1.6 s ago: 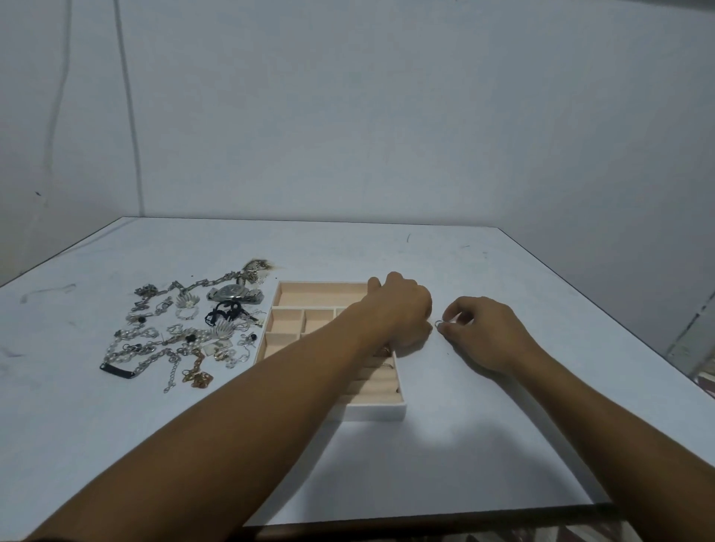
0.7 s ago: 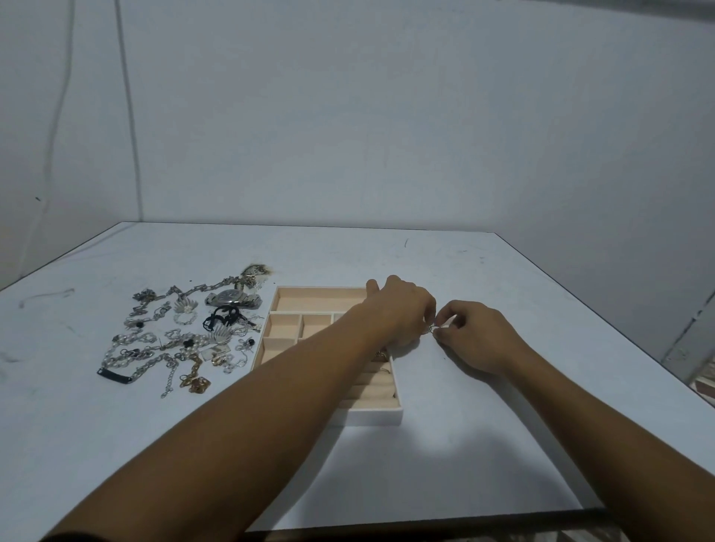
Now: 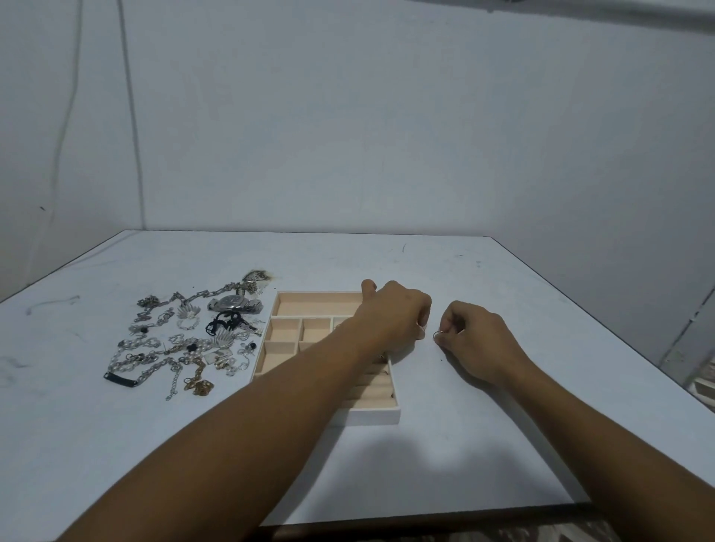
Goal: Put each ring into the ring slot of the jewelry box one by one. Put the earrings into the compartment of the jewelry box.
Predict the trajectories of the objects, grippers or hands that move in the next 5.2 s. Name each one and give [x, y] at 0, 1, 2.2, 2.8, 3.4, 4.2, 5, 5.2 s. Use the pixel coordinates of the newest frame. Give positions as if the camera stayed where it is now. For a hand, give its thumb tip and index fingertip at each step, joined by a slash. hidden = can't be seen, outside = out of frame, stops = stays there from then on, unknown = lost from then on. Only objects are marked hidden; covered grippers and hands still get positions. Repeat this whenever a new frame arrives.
thin metal ring: [437, 335] [414, 352] [378, 375] [373, 375] hidden hidden hidden hidden
thin metal ring: hidden [372, 339] [350, 383] stops
left hand: [421, 323]/[421, 322] [368, 330]/[374, 331] [341, 375]/[355, 376] [336, 370]/[347, 360] [315, 372]/[326, 376] [243, 350]/[258, 343] [176, 301]/[197, 292] [183, 306]/[198, 307]
right hand: [440, 333]/[445, 334] [411, 347]/[414, 352] [386, 369]/[378, 374] [378, 368]/[371, 377] [379, 375]/[362, 379] [292, 350]/[279, 344] [214, 332]/[207, 328] [217, 334]/[209, 331]

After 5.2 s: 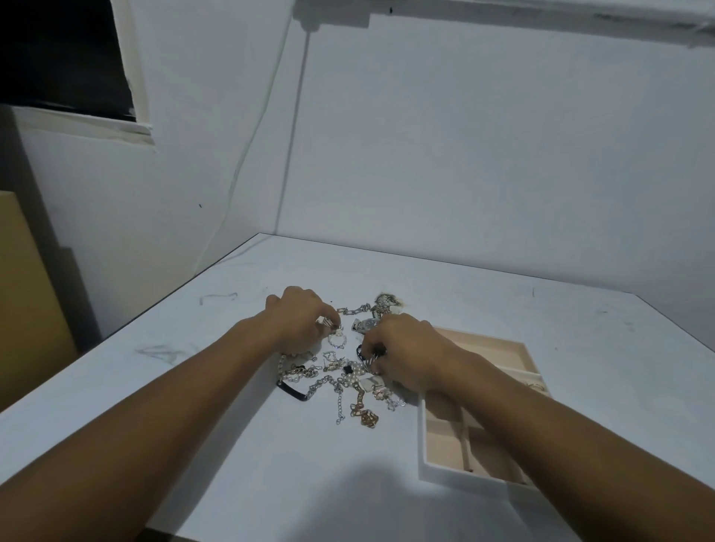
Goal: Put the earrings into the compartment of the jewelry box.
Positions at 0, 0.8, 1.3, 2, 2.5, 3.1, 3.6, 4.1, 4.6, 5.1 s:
silver ribbed claw earring: [372, 363] [381, 363] [433, 351] [468, 382] [467, 379] [474, 385] stops
silver ribbed claw earring: [331, 325] [340, 314] [346, 307] [426, 336] [442, 347] [476, 367] [477, 372] [479, 377] [480, 382] hidden
left hand: [333, 323]/[342, 325] [339, 312]/[338, 315] [340, 293]/[340, 298] [422, 326]/[421, 328] [441, 335]/[442, 337] [474, 351]/[473, 355] [489, 361]/[495, 361] [476, 379]/[498, 373] [481, 365]/[483, 360] [370, 340]/[381, 339]
right hand: [371, 360]/[360, 354] [385, 348]/[376, 353] [438, 344]/[437, 350] [471, 370]/[467, 381] [467, 373]/[460, 373] [497, 361]/[483, 355] [515, 366]/[497, 360] [530, 376]/[515, 376] [524, 378]/[512, 376] [450, 358]/[441, 360]

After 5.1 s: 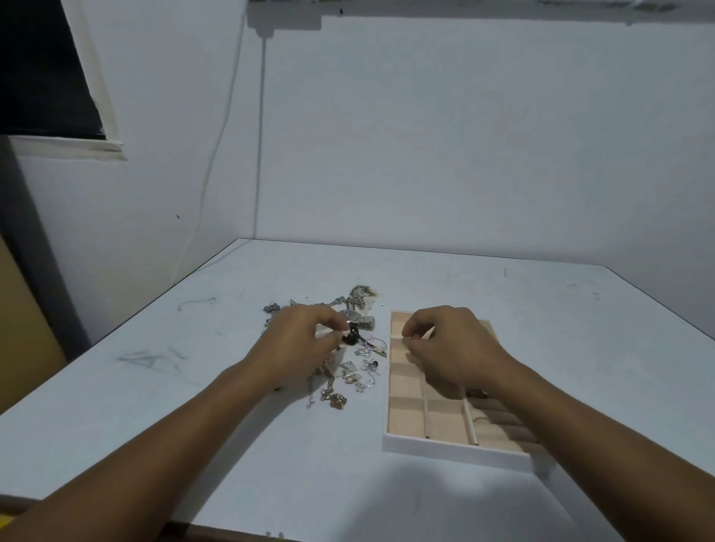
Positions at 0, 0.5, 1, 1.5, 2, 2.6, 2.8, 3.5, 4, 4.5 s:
pale beaded hoop earring: [312, 332] [312, 332] [312, 332] [316, 332] [313, 331] [312, 322] [314, 321] [378, 334] [390, 336] [388, 341]
pale beaded hoop earring: [380, 346] hidden hidden hidden hidden hidden hidden [412, 350] [397, 351] [399, 354]
left hand: [337, 329]/[348, 327] [298, 319]/[302, 318] [316, 324]/[315, 321] [316, 323]/[317, 319] [305, 329]/[315, 313] [303, 302]/[310, 310] [309, 301]/[309, 308] [373, 322]/[375, 330] [383, 321]/[386, 328] [381, 326]/[382, 331]
right hand: [413, 339]/[405, 341] [376, 342]/[372, 340] [381, 345]/[372, 330] [378, 338]/[371, 332] [383, 335]/[378, 335] [385, 336]/[370, 334] [384, 329]/[372, 339] [416, 337]/[414, 344] [407, 348]/[399, 354] [415, 344]/[402, 352]

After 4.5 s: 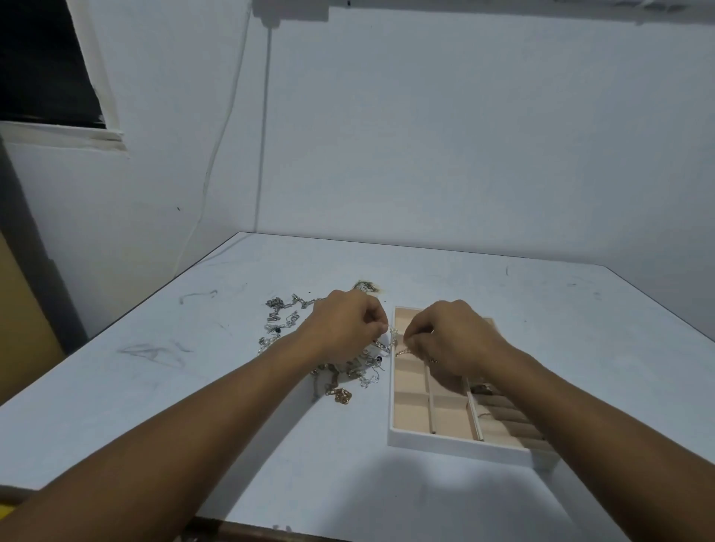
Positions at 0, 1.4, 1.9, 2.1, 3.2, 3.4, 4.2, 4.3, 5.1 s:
pale beaded hoop earring: [393, 338] [404, 354] stops
ornate dangling earring: [357, 373] [357, 373] [357, 374] [357, 374] [360, 353] [360, 350] [367, 339] [367, 339] [374, 341]
ornate dangling earring: hidden hidden hidden hidden [297, 345] [299, 346] [309, 351] [309, 348] [318, 320]
left hand: [386, 322]/[387, 327] [372, 318]/[378, 321] [315, 335]/[320, 337] [307, 334]/[314, 337] [296, 335]/[301, 337] [311, 341]/[307, 342] [309, 341]/[304, 345] [310, 339]/[302, 341] [317, 311]/[320, 316]
right hand: [419, 340]/[406, 348] [425, 337]/[414, 345] [363, 362]/[360, 362] [352, 364]/[356, 367] [359, 344]/[358, 346] [360, 336]/[359, 338] [366, 329]/[368, 334] [366, 329]/[371, 333] [369, 327]/[373, 329]

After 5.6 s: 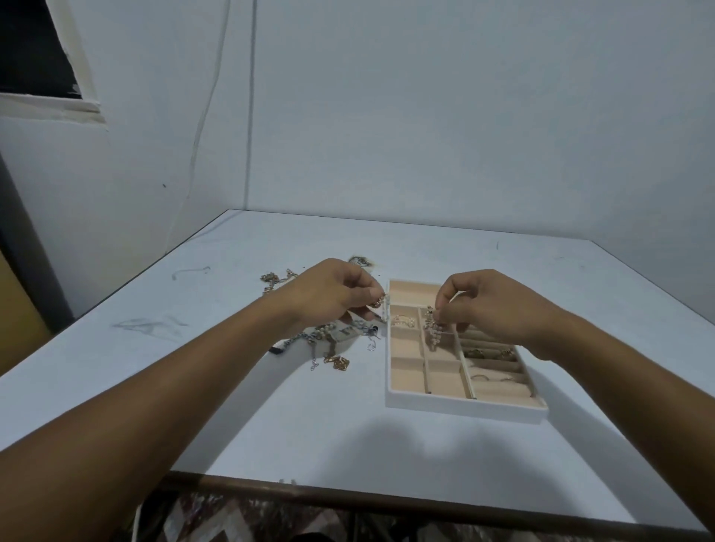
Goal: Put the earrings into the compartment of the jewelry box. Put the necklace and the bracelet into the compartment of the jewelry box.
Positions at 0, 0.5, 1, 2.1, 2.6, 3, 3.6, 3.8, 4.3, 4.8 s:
ornate dangling earring: [379, 304] [415, 308] [417, 312] hidden hidden hidden hidden hidden hidden hidden
silver heart earring: hidden hidden hidden [298, 315] [298, 315] [298, 315] [298, 315] [298, 315] [296, 314] [304, 297]
left hand: [379, 290]/[378, 300] [413, 296]/[413, 305] [416, 300]/[414, 308] [452, 342]/[454, 343] [309, 296]/[316, 295] [282, 312]/[284, 303] [276, 311]/[280, 315] [279, 305]/[277, 309] [282, 312]/[278, 313] [284, 306]/[282, 303]
right hand: [436, 315]/[438, 319] [451, 328]/[447, 334] [444, 342]/[436, 349] [475, 337]/[472, 331] [386, 309]/[376, 305] [321, 306]/[308, 304] [314, 300]/[309, 312] [314, 303]/[312, 311] [299, 308]/[304, 311] [308, 292]/[313, 292]

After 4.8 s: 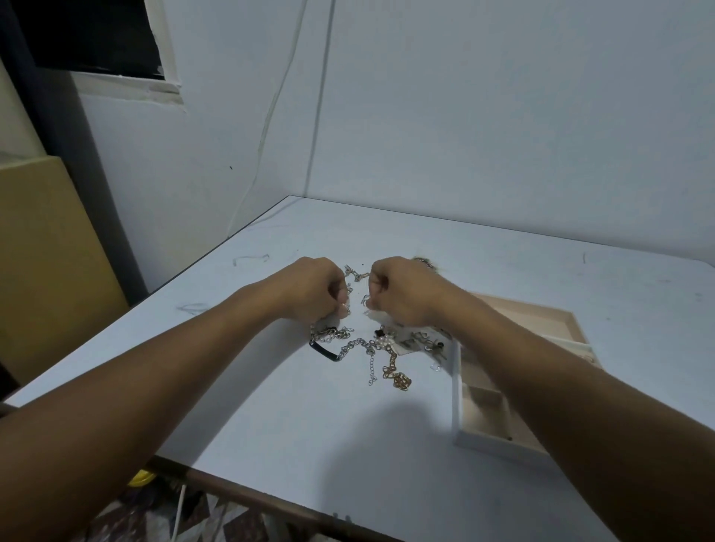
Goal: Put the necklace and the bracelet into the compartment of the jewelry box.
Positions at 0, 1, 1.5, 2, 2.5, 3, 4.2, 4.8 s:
silver heart earring: [365, 301] [468, 368] [476, 371] [476, 371] [476, 371] [476, 371] [476, 371] hidden
silver heart earring: [346, 305] [444, 325] [491, 355] [492, 375] [482, 371] [482, 371] [482, 371] hidden
small silver hook earring: [427, 339] [427, 339] [427, 339] [427, 339] [427, 339] [416, 336] [445, 301] [472, 366]
left hand: [343, 308]/[342, 305] [442, 321]/[447, 320] [484, 354]/[485, 351] [481, 358]/[493, 369] [439, 306]/[444, 301] [354, 292]/[359, 291] [354, 303]/[355, 304] [473, 351]/[457, 349]
right hand: [370, 296]/[376, 297] [485, 358]/[477, 368] [508, 340]/[502, 342] [513, 350]/[506, 360] [482, 333]/[475, 341] [419, 334]/[414, 332] [441, 297]/[442, 300] [475, 359]/[481, 363]

